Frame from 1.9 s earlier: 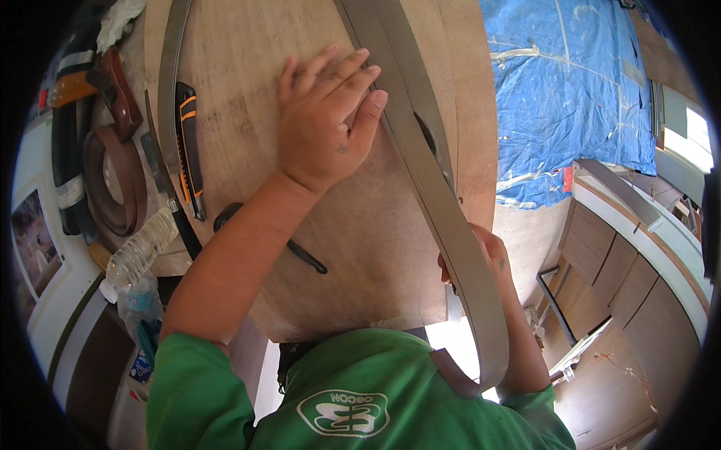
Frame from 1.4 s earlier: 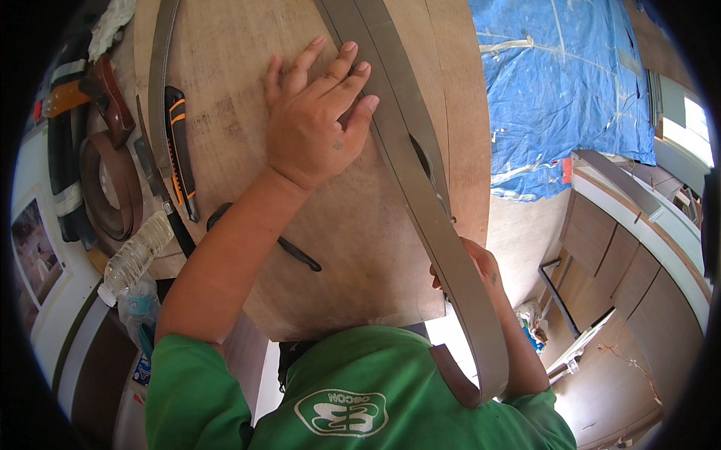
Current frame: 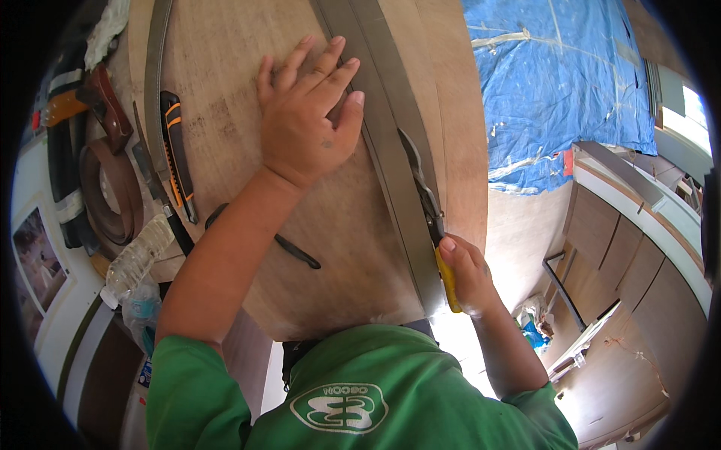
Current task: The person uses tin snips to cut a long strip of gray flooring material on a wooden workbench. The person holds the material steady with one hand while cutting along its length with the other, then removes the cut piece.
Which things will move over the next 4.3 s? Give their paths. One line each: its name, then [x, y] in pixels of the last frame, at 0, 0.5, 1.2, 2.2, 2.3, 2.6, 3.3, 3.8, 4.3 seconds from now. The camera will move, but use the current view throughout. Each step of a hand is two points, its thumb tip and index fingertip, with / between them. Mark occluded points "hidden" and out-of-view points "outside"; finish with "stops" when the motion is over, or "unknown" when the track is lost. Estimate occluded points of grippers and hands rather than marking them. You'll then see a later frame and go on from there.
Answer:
yellow-handled tin snips: [435, 222] [436, 219] [433, 211] [439, 211] [439, 211] [420, 161] [417, 161] [419, 166] [419, 167]
wide gray flooring strip: [391, 157] [401, 156] [413, 202] [414, 195] [415, 194] [414, 186] stops
left hand: [349, 95]/[354, 64] [387, 214]/[413, 190] [390, 204]/[409, 188] [389, 207]/[407, 183] [386, 203]/[404, 179] [384, 186]/[401, 169] [382, 183]/[401, 163] stops
right hand: [442, 238]/[432, 261] [451, 227]/[429, 242] [440, 241]/[428, 257] [447, 246]/[433, 264] [448, 245]/[433, 263] [450, 244]/[430, 254] [445, 246]/[432, 254] stops

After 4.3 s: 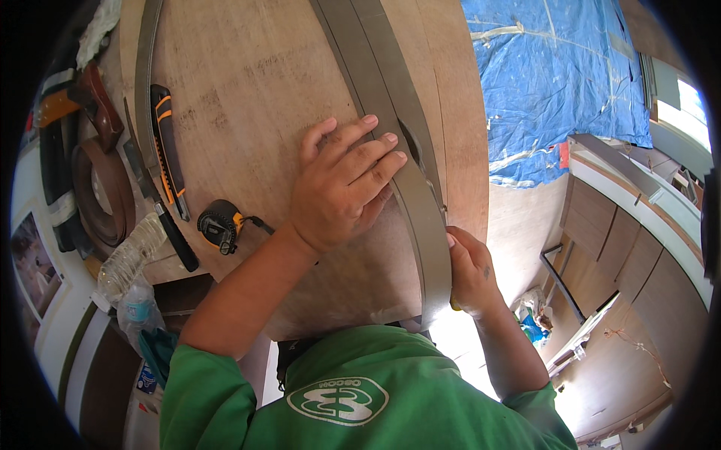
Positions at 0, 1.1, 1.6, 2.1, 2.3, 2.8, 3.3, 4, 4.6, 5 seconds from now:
yellow-handled tin snips: [417, 157] [435, 192] [436, 193] [441, 211] [441, 211] [442, 213] [441, 209] [438, 203] [438, 216] [439, 213]
wide gray flooring strip: [413, 177] [414, 176] [412, 174] [407, 167] [407, 167] [407, 166] [409, 164] [409, 162] [400, 153] [402, 157]
left hand: [375, 176]/[399, 158] [381, 183]/[398, 162] [374, 177]/[398, 153] [368, 175]/[391, 150] [366, 175]/[391, 150] [367, 174]/[390, 153] [368, 179]/[390, 157] [368, 183]/[393, 162] [363, 168]/[385, 138] [368, 168]/[385, 142]

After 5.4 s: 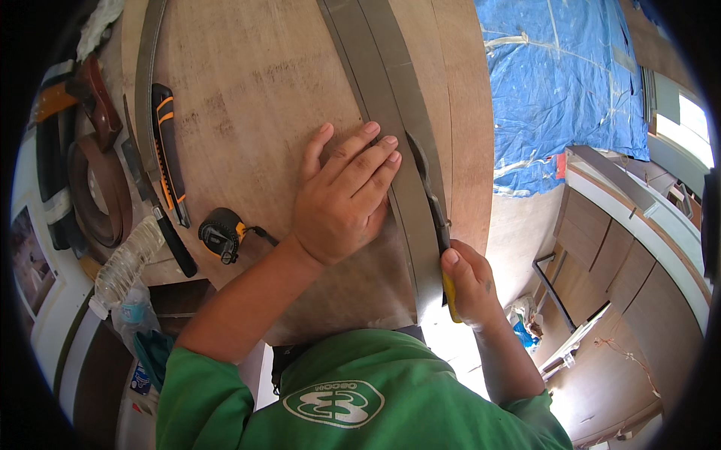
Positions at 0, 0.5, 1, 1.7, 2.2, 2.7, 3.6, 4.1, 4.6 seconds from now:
left hand: [374, 182]/[394, 158] [372, 182]/[397, 160] [372, 184]/[398, 160] [374, 169]/[384, 139] [370, 124]/[370, 95] [359, 135]/[371, 94] [389, 188]/[370, 90] [388, 191]/[370, 91] [391, 195]/[371, 91]
right hand: [444, 251]/[432, 263] [443, 249]/[432, 260] [444, 245]/[432, 257] [447, 254]/[443, 273] [443, 257]/[433, 270] [441, 257]/[425, 270] [449, 249]/[432, 269] [449, 249]/[437, 273] [449, 248]/[439, 272]

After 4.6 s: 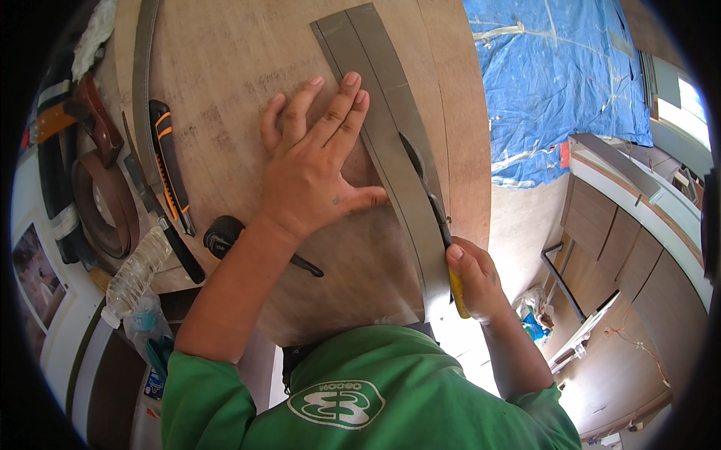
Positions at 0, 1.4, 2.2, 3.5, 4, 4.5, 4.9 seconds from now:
yellow-handled tin snips: [442, 222] [441, 215] [438, 204] [439, 190] [441, 183] [441, 178] [440, 173]
left hand: [390, 195]/[363, 93] [386, 195]/[364, 99] [387, 194]/[366, 100] [394, 196]/[369, 100] stops
right hand: [449, 245]/[442, 268] [446, 239]/[439, 261] [444, 230]/[430, 249] [447, 217]/[435, 240] [448, 209]/[439, 237] [449, 202]/[440, 231] [450, 197]/[444, 229]

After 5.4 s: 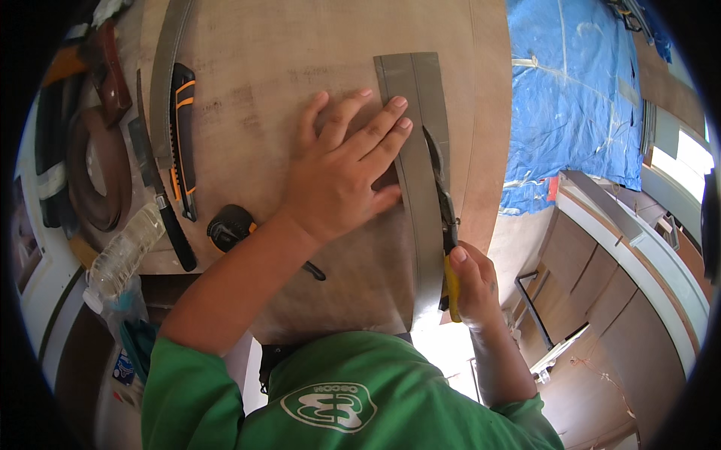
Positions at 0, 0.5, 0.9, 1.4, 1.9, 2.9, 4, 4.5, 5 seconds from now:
yellow-handled tin snips: [448, 222] [448, 216] [448, 211] [449, 205] [450, 201] [451, 193] [447, 203] [446, 194] [447, 190]
left hand: [386, 187]/[405, 127] [386, 187]/[405, 126] [390, 188]/[406, 129] [395, 188]/[405, 130] [404, 190]/[403, 128] [406, 190]/[406, 127] [386, 177]/[408, 129] [387, 172]/[409, 124] [390, 171]/[408, 123]
right hand: [452, 245]/[439, 266] [451, 242]/[438, 260] [453, 236]/[438, 257] [454, 229]/[437, 252] [454, 225]/[439, 250] [457, 217]/[446, 247] [450, 231]/[439, 257] [450, 221]/[439, 248] [451, 215]/[438, 245]

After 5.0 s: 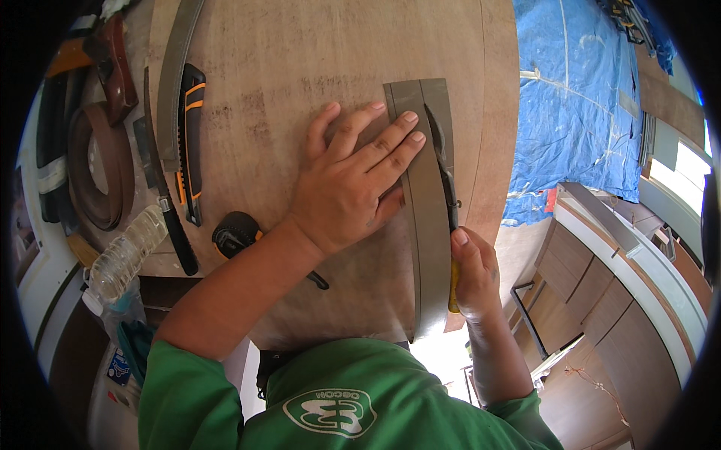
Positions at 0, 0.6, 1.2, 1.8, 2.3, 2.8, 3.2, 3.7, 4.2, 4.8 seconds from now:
yellow-handled tin snips: [452, 204] [451, 199] [451, 194] [450, 189] [449, 185] [449, 182] [450, 178] [449, 171] [477, 117] [521, 292]
wide gray flooring strip: [429, 210] [428, 209] [425, 209] [423, 208] [421, 209] [420, 209] [419, 212] [421, 216] [418, 181] [389, 138]
left hand: [397, 184]/[417, 138] [395, 183]/[418, 138] [384, 180]/[418, 138] [392, 177]/[419, 137] [390, 184]/[418, 138] [389, 184]/[419, 139] [391, 183]/[419, 138] [389, 181]/[418, 137] [348, 38]/outside [390, 297]/[392, 282]
right hand: [456, 229]/[441, 257] [456, 224]/[442, 253] [459, 217]/[439, 245] [458, 214]/[434, 236] [460, 208]/[435, 230] [462, 204]/[436, 228] [461, 200]/[436, 224] [466, 194]/[436, 216] [488, 127]/[439, 132] [524, 303]/[498, 298]

